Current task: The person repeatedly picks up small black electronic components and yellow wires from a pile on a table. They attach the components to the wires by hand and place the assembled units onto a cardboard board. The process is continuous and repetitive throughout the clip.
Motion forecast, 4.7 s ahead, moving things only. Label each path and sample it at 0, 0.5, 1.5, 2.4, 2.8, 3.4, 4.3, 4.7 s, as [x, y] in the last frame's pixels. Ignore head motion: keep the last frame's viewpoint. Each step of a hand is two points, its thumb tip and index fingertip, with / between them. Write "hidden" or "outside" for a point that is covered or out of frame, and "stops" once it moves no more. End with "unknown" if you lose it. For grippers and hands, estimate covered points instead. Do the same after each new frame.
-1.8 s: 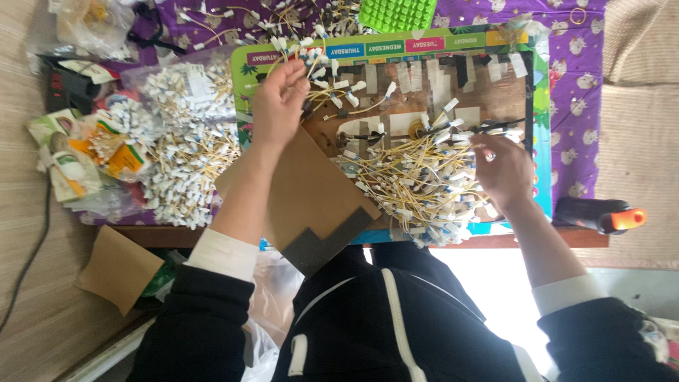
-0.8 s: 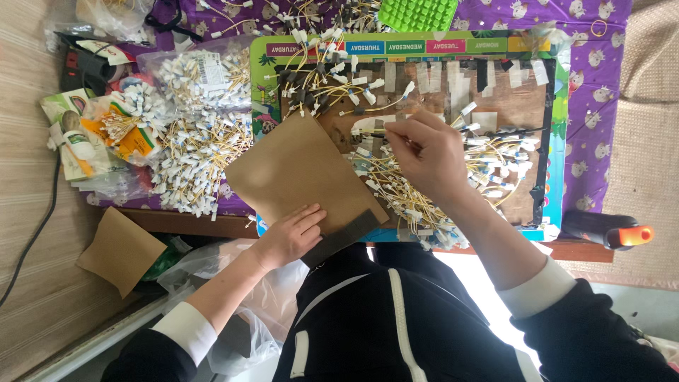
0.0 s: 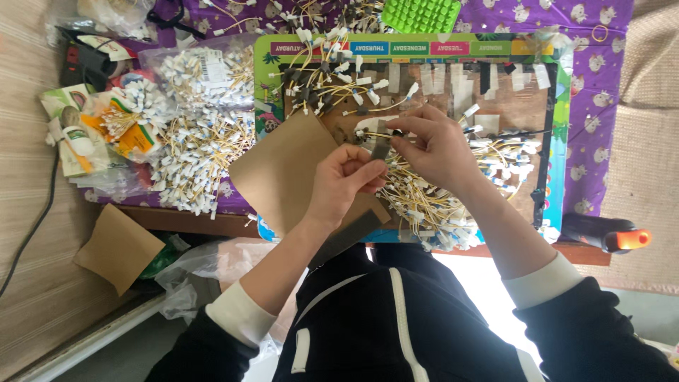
brown backing sheet with foam strips: [302, 180] [302, 180] [302, 180] [302, 180] [302, 180] [308, 183] [299, 183] [288, 178]
yellow wire with white connectors: [382, 135] [385, 135] [396, 153] [403, 162] [367, 105] hidden hidden hidden
yellow wire with white connectors: hidden hidden hidden hidden hidden [422, 173] [372, 132] [382, 134]
dark grey foam strip: [380, 152] [383, 140] [395, 137] [406, 162] hidden hidden hidden hidden
dark grey foam strip: hidden hidden hidden hidden hidden hidden [308, 249] [349, 175]
left hand: [377, 165]/[373, 162] [380, 147]/[376, 154] [344, 112]/[390, 139] [403, 177]/[406, 119] [375, 119]/[378, 106] [306, 247]/[311, 228] [315, 248]/[304, 236] [347, 189]/[339, 184]
right hand: [394, 144]/[389, 124] [393, 143]/[390, 128] [412, 151]/[411, 142] [424, 167]/[421, 170] [445, 133]/[440, 135] [415, 168]/[415, 167] [370, 137]/[372, 134] [395, 142]/[394, 125]

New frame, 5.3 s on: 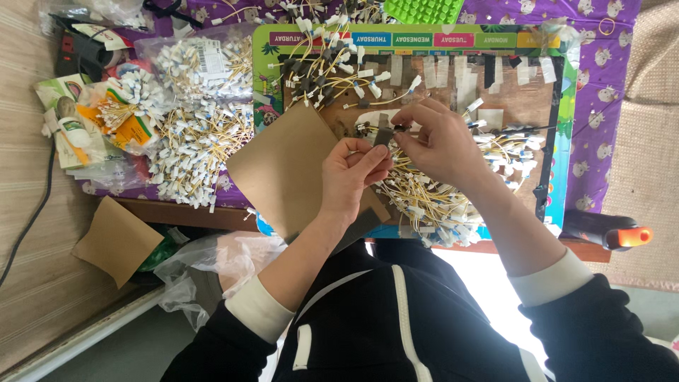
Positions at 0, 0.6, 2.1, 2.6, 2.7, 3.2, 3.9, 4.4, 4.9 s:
yellow wire with white connectors: [386, 128] [388, 131] [388, 136] [394, 152] [395, 155] [397, 161] hidden hidden hidden
dark grey foam strip: [383, 139] [388, 138] [391, 142] [391, 146] [394, 152] hidden hidden hidden hidden
left hand: [380, 149]/[372, 150] [380, 135]/[377, 149] [385, 160]/[385, 151] [370, 137]/[388, 119] [379, 146]/[396, 123] [403, 167]/[411, 144] [294, 248]/[300, 230] [302, 245]/[294, 236] [306, 242]/[297, 235]
right hand: [399, 138]/[398, 122] [401, 133]/[401, 125] [411, 142]/[410, 137] [412, 156]/[410, 148] [412, 157]/[413, 151] [415, 156]/[408, 164] [433, 165]/[427, 166] [429, 171]/[429, 166] [421, 173]/[415, 169]

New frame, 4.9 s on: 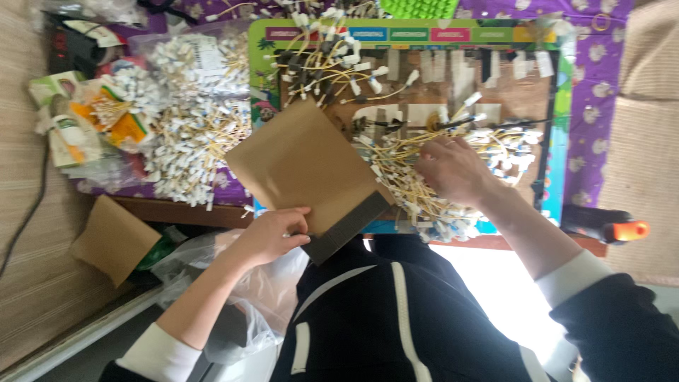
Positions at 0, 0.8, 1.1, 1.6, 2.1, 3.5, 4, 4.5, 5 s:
yellow wire with white connectors: hidden [399, 180] [391, 174] [366, 116] [371, 122] [379, 131] [375, 132] [380, 129] [392, 131]
dark grey foam strip: hidden [300, 234] [305, 221] [315, 195] [353, 139] [378, 142] [381, 143] [385, 143] [388, 144]
left hand: [305, 241]/[296, 233] [308, 238]/[296, 230] [315, 241]/[306, 226] [315, 206]/[303, 201] [354, 155]/[345, 152] [378, 154]/[370, 155] [373, 143]/[364, 148] [377, 129]/[370, 142] [504, 305]/[494, 292]
right hand: [420, 171]/[414, 166] [419, 170]/[420, 168] [407, 158]/[410, 154] [370, 120]/[371, 114] [378, 125]/[375, 120] [394, 138]/[392, 125] [399, 134]/[392, 120] [397, 135]/[396, 126] [405, 133]/[405, 127]

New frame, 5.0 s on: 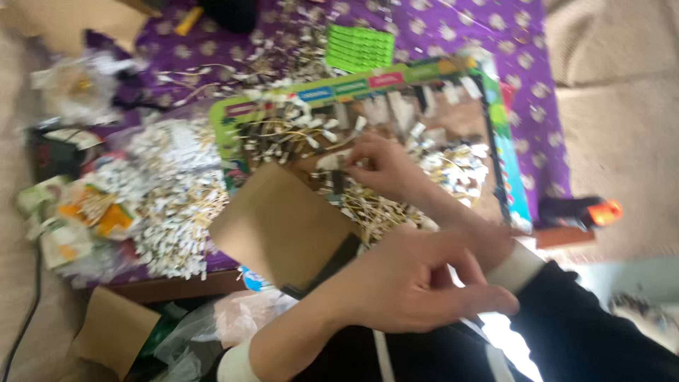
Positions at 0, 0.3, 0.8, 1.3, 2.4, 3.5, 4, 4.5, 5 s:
yellow wire with white connectors: [339, 170] [339, 171] [344, 188] [332, 189] [261, 126] hidden hidden hidden hidden
dark grey foam strip: [338, 181] [338, 178] [342, 195] [333, 185] hidden hidden hidden hidden hidden
left hand: [456, 307]/[447, 297] [334, 191]/[360, 199] [324, 189]/[342, 182] [301, 177]/[326, 169] [259, 122]/[258, 114] [300, 294]/[308, 274] [294, 303]/[308, 279] [273, 304]/[292, 285] [273, 306]/[279, 295]
right hand: [350, 169]/[350, 164] [358, 172]/[355, 165] [355, 192]/[353, 188] [351, 195]/[345, 187] [378, 181]/[378, 175] [420, 207]/[412, 197] [372, 227]/[357, 207] outside/[669, 127] [340, 272]/[309, 256]

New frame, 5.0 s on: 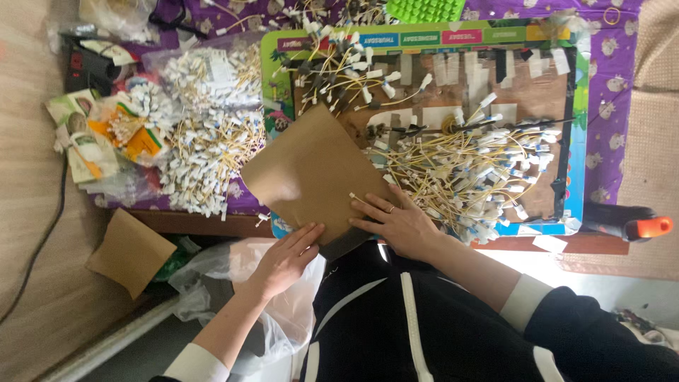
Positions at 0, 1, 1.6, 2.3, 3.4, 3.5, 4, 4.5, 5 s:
yellow wire with white connectors: [371, 206] [375, 211] [402, 132] [409, 136] [407, 139] [408, 138] [410, 143] [407, 148] [418, 159]
dark grey foam strip: hidden [326, 207] [329, 198] [404, 149] [405, 150] [406, 148] [408, 128] [407, 142] [422, 158]
left hand: [306, 256]/[313, 248] [326, 212]/[326, 202] [329, 202]/[330, 196] [403, 164]/[386, 149] [404, 140]/[376, 139] [404, 139]/[376, 140] [365, 114]/[407, 136] [394, 140]/[402, 122] [421, 174]/[428, 126]
right hand: [379, 238]/[350, 216] [377, 213]/[381, 211] [412, 133]/[414, 126] [417, 146]/[419, 127] [418, 146]/[419, 140] [419, 145]/[420, 140] [426, 146]/[428, 140] [425, 152]/[424, 146] [440, 161]/[435, 166]

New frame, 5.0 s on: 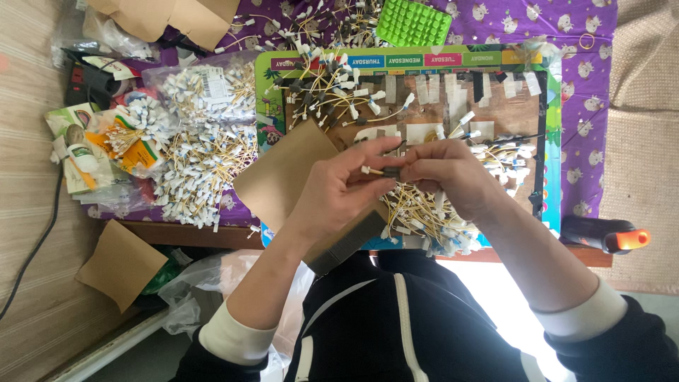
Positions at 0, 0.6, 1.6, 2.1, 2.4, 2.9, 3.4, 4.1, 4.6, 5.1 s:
brown backing sheet with foam strips: [289, 184] [289, 184] [299, 192] [290, 190] stops
yellow wire with white connectors: [388, 172] [366, 103] hidden hidden hidden hidden hidden hidden hidden hidden
yellow wire with white connectors: hidden hidden [379, 145] [375, 144] [381, 145] [379, 144] [382, 147] [384, 166] [392, 173] [289, 94]
dark grey foam strip: hidden hidden hidden [371, 179] [379, 153] [377, 148] [377, 136] [384, 158] [393, 172] [285, 95]
left hand: [390, 186]/[394, 141] [365, 111]/[369, 102] [369, 227]/[371, 222] [371, 191]/[365, 188] [375, 163]/[371, 164] [375, 150]/[368, 160] [333, 127]/[381, 146] [351, 138]/[373, 132] [393, 184]/[398, 149] [299, 96]/[289, 88]
right hand: [410, 173]/[406, 177] [449, 151]/[444, 149] [385, 151]/[387, 145] [383, 148]/[381, 135] [391, 149]/[387, 138] [389, 153]/[389, 144] [396, 151]/[396, 145] [405, 169]/[403, 163] [404, 170]/[398, 176] [399, 194]/[404, 193]

